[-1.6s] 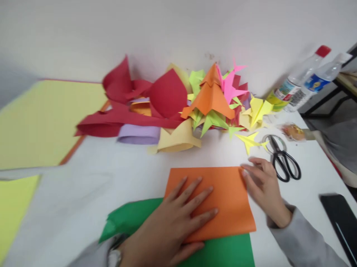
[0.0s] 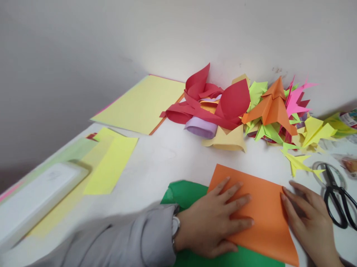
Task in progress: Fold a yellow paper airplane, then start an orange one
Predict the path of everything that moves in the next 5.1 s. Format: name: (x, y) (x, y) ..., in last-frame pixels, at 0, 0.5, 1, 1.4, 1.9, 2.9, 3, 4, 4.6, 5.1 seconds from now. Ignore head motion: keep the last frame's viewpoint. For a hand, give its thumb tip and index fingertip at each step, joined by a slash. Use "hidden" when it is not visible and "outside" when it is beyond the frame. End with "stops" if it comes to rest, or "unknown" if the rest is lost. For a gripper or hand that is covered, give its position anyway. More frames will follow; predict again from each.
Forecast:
orange paper sheet: (251, 211) (245, 208) (245, 208) (247, 209) (246, 208) stops
left hand: (239, 256)/(254, 223) (232, 239)/(255, 224) (232, 239)/(256, 225) (232, 238)/(255, 225) (233, 244)/(255, 224) (230, 235)/(255, 224) stops
right hand: (286, 200)/(284, 192) (297, 199)/(287, 192) (294, 200)/(283, 191) (283, 204)/(281, 191) (277, 206)/(272, 195) (286, 205)/(283, 204) (290, 205)/(286, 207) (290, 203)/(290, 206) (285, 206)/(278, 196) (288, 207)/(278, 199)

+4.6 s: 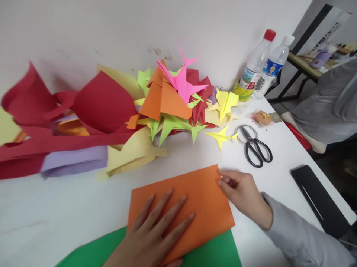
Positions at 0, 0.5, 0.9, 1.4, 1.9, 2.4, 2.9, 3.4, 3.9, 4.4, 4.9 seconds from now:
orange paper sheet: (181, 213) (181, 213) (181, 213) (181, 212) (181, 213) (181, 213) (181, 213) (182, 213) (188, 211) (187, 211) (183, 212)
left hand: (178, 251)/(194, 218) (179, 252)/(195, 218) (178, 251)/(194, 217) (178, 252)/(194, 218) (180, 251)/(196, 216) (181, 251)/(197, 215) (179, 252)/(194, 217) (179, 253)/(195, 217) (182, 264)/(196, 215) (181, 266)/(194, 216) (179, 259)/(195, 217)
right hand: (220, 182)/(214, 176) (221, 182)/(213, 180) (220, 182)/(212, 182) (222, 181)/(215, 183) (223, 181)/(216, 184) (224, 181)/(216, 186) (222, 180)/(216, 186) (222, 180)/(215, 184) (222, 181)/(220, 179) (223, 181)/(218, 173) (217, 181)/(213, 174)

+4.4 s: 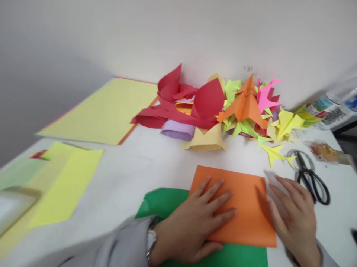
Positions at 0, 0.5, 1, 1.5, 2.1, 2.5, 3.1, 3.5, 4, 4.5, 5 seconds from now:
left hand: (219, 250)/(238, 214) (217, 243)/(238, 214) (223, 253)/(237, 214) (223, 260)/(233, 203) (221, 251)/(223, 194) (220, 252)/(224, 194) (221, 251)/(223, 194) (221, 251)/(224, 193) (220, 249)/(225, 193) (219, 235)/(224, 194) (216, 227)/(224, 195)
right hand: (269, 196)/(268, 186) (263, 193)/(260, 185) (264, 194)/(262, 187) (264, 195)/(263, 188) (264, 197)/(262, 188) (265, 197)/(263, 187) (264, 197)/(262, 188) (265, 198)/(262, 189) (264, 195)/(262, 188) (263, 193)/(262, 187) (264, 191)/(258, 186)

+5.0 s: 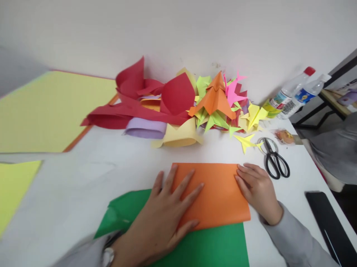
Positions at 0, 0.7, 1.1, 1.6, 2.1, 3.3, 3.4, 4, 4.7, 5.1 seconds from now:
orange paper sheet: (207, 195) (207, 195) (211, 195) (215, 192) (217, 193) (208, 194) stops
left hand: (196, 218)/(203, 186) (196, 218)/(201, 187) (197, 221)/(204, 186) (203, 230)/(204, 185) (203, 227)/(204, 183) (199, 225)/(203, 185) (197, 217)/(202, 185) (195, 217)/(213, 194) (204, 218)/(209, 215) (211, 225)/(229, 216)
right hand: (239, 176)/(234, 172) (235, 180)/(235, 173) (238, 180)/(237, 174) (240, 183)/(238, 176) (243, 183)/(239, 176) (232, 188)/(236, 173) stops

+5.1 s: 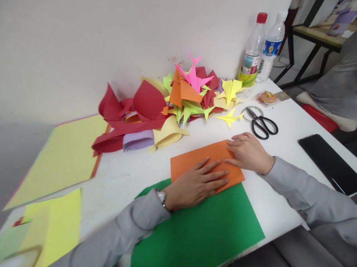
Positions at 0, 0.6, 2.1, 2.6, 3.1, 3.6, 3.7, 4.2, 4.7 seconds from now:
orange paper sheet: (205, 171) (206, 171) (203, 166) (202, 165) (203, 164) (203, 164) (203, 164) (202, 157) (203, 154)
left hand: (214, 191)/(229, 181) (221, 212)/(236, 185) (231, 226)/(243, 186) (221, 246)/(231, 193) (199, 251)/(203, 204) (178, 221)/(176, 203) (179, 211)/(179, 199) (198, 184)/(201, 178) (205, 178)/(207, 172)
right hand: (224, 158)/(230, 151) (224, 158)/(229, 150) (222, 158)/(217, 146) (219, 165)/(216, 146) (219, 166)/(215, 145) (220, 165)/(216, 145) (220, 165)/(216, 145) (213, 175)/(210, 164) (211, 172)/(207, 169)

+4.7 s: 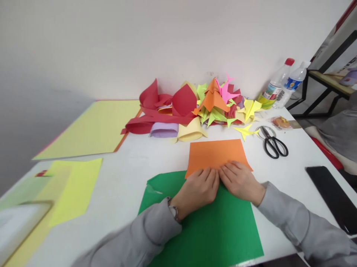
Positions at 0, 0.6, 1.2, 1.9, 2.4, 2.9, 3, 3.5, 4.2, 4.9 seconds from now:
orange paper sheet: (218, 157) (218, 160) (211, 158) (210, 150) (208, 155) (216, 164) (215, 164) (209, 161) (219, 150) (208, 168)
left hand: (216, 179)/(218, 174) (217, 183)/(220, 178) (207, 179)/(210, 176) (184, 167)/(185, 169) (203, 173)/(203, 174) (217, 189)/(216, 187) (216, 190)/(215, 190) (210, 185)/(206, 189) (191, 167)/(187, 175) (215, 189)/(215, 188)
right hand: (223, 175)/(218, 172) (228, 180)/(223, 177) (234, 169)/(231, 170) (249, 156)/(245, 154) (242, 165)/(238, 163) (225, 185)/(218, 182) (226, 186)/(219, 182) (238, 176)/(227, 174) (245, 162)/(238, 159) (231, 185)/(223, 181)

